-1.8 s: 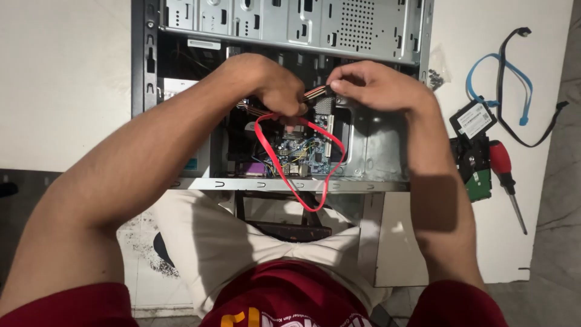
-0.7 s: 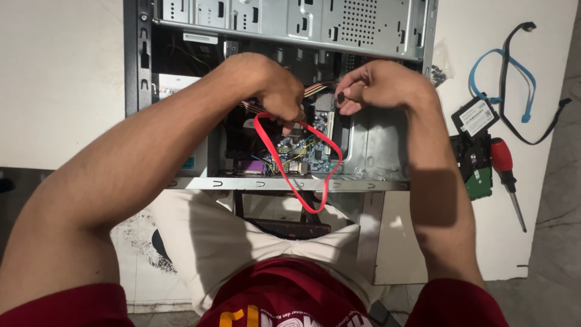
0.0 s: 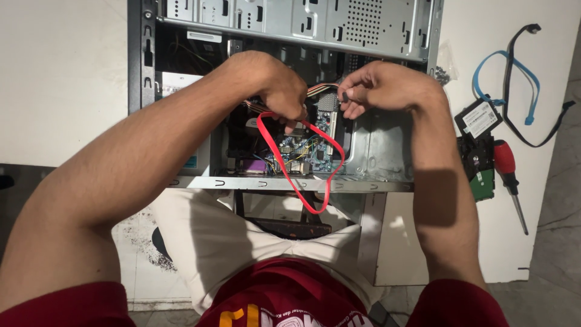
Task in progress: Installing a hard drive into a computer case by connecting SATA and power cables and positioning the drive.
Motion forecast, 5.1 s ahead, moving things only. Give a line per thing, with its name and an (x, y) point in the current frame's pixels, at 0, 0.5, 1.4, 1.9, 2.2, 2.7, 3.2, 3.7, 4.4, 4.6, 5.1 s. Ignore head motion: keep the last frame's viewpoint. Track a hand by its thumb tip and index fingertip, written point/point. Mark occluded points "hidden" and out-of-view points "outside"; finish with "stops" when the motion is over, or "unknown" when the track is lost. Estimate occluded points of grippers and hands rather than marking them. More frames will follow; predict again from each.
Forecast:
left hand: (301, 119)/(285, 138) (300, 122)/(281, 136) (308, 119)/(298, 114) (303, 123)/(288, 122) (298, 126)/(288, 122) (299, 122)/(286, 128) (295, 124)/(285, 129) (288, 126)/(285, 115) (292, 125)/(290, 113) (295, 120)/(290, 118) (293, 120)/(286, 126)
right hand: (348, 94)/(338, 102) (346, 90)/(339, 88) (357, 99)/(342, 101) (351, 102)/(340, 100) (348, 108)/(339, 105) (346, 110)/(338, 110) (341, 115)/(335, 112) (342, 111)/(340, 108) (342, 112)/(339, 110) (347, 101)/(343, 98) (340, 106)/(338, 102)

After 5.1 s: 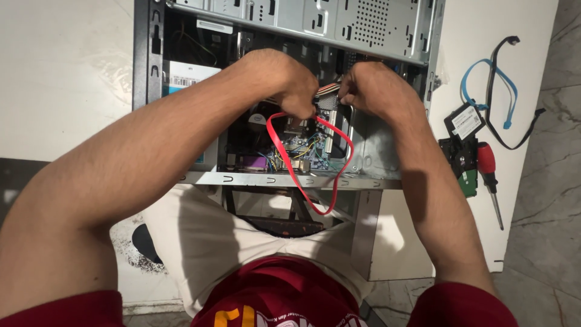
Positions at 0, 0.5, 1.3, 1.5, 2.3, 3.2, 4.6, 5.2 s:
red SATA cable: (290, 168) (290, 168) (290, 168) (290, 168) (288, 168) (274, 194) (242, 223) (258, 234)
multicolored wire cable with black connector: (328, 89) (327, 89) (328, 90) (327, 90) (329, 89) (327, 89) (341, 101) (336, 104)
left hand: (304, 118)/(294, 123) (303, 122)/(297, 111) (300, 118)/(299, 103) (299, 122)/(297, 107) (304, 114)/(297, 100) (296, 142)/(286, 131) (298, 150)/(287, 143) (306, 156)/(303, 154)
right hand: (344, 106)/(342, 101) (346, 106)/(344, 103) (346, 103)/(342, 103) (346, 103)/(343, 105) (362, 101)/(343, 102) (351, 106)/(344, 102) (378, 137)/(364, 139) (369, 133)/(368, 128)

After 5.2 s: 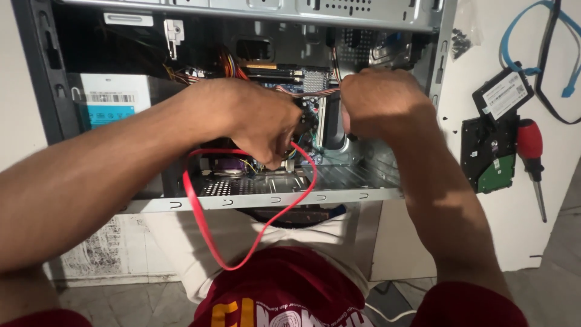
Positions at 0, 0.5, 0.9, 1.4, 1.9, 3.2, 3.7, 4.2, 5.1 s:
red SATA cable: (218, 260) (223, 265) (221, 269) (206, 264) (203, 261) (203, 262) (202, 261) (202, 263) (202, 266)
multicolored wire cable with black connector: (318, 93) (319, 90) (305, 91) (290, 92) (297, 94) (298, 98) (299, 98) (296, 98) (292, 100)
left hand: (275, 165)/(275, 160) (272, 172)/(267, 161) (261, 180)/(270, 174) (250, 182)/(257, 172) (247, 186)/(256, 175) (243, 188)/(254, 167) (243, 188)/(253, 167) (242, 186)/(253, 163) (241, 189)/(251, 160)
right hand: (359, 128)/(359, 121) (349, 119)/(352, 122) (345, 139)/(333, 141) (335, 147)/(336, 144) (326, 147)/(333, 148) (336, 155)/(339, 156) (331, 155)/(333, 150) (332, 153)/(337, 157) (315, 156)/(323, 161)

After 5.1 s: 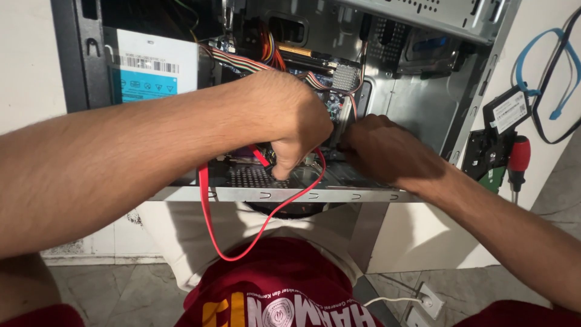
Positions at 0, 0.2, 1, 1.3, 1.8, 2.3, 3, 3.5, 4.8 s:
multicolored wire cable with black connector: (325, 88) (325, 88) (330, 72) (331, 73) (329, 75) (322, 94) (331, 98) (333, 100) (338, 101)
right hand: (342, 150)/(348, 156) (352, 150)/(354, 158) (370, 137)/(363, 133) (374, 135)/(366, 131) (351, 140)/(339, 141) (359, 146)/(351, 150) (351, 149)/(346, 157) (352, 146)/(350, 158) (354, 148)/(344, 153)

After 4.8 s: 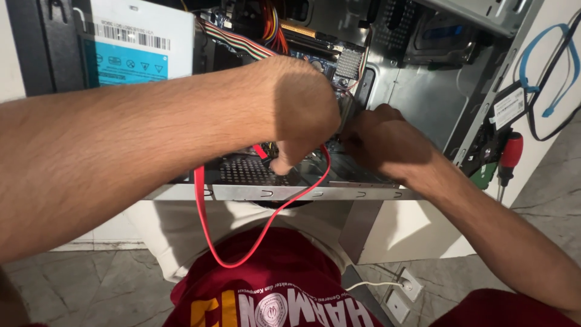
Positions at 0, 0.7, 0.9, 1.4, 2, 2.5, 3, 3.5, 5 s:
red SATA cable: (229, 265) (230, 264) (231, 264) (229, 262) (232, 264) (235, 261) (235, 251) (234, 239) (307, 35)
multicolored wire cable with black connector: (340, 91) (344, 90) (344, 91) (344, 91) (348, 91) (348, 93) (347, 88) (356, 103) (365, 113)
left hand: (278, 174)/(291, 141) (278, 172)/(289, 141) (277, 173)/(293, 140) (277, 173)/(292, 139) (277, 172)/(292, 141) (276, 175)/(290, 144) (285, 178)/(294, 143) (281, 185)/(296, 135) (329, 91)/(324, 67)
right hand: (355, 142)/(344, 147) (358, 137)/(355, 151) (357, 139)/(356, 151) (352, 134)/(356, 145) (357, 138)/(356, 144) (359, 139)/(357, 148) (348, 139)/(350, 140) (364, 117)/(376, 117) (372, 101)/(387, 92)

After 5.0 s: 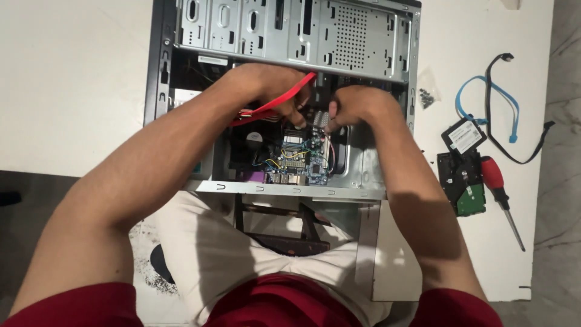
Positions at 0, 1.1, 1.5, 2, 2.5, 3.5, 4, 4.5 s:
multicolored wire cable with black connector: (328, 141) (323, 132) (323, 131) (322, 138) (319, 144) (314, 147) (310, 151) (310, 143)
left hand: (297, 127)/(295, 116) (289, 125)/(289, 115) (286, 127)/(298, 117) (288, 128)/(298, 107) (293, 128)/(293, 117) stops
right hand: (328, 131)/(337, 125) (335, 119)/(348, 117) (338, 119)/(349, 120) (328, 114)/(336, 115) (322, 111)/(321, 118) (322, 123)/(319, 123) (320, 121)/(313, 124) (314, 124)/(313, 128)

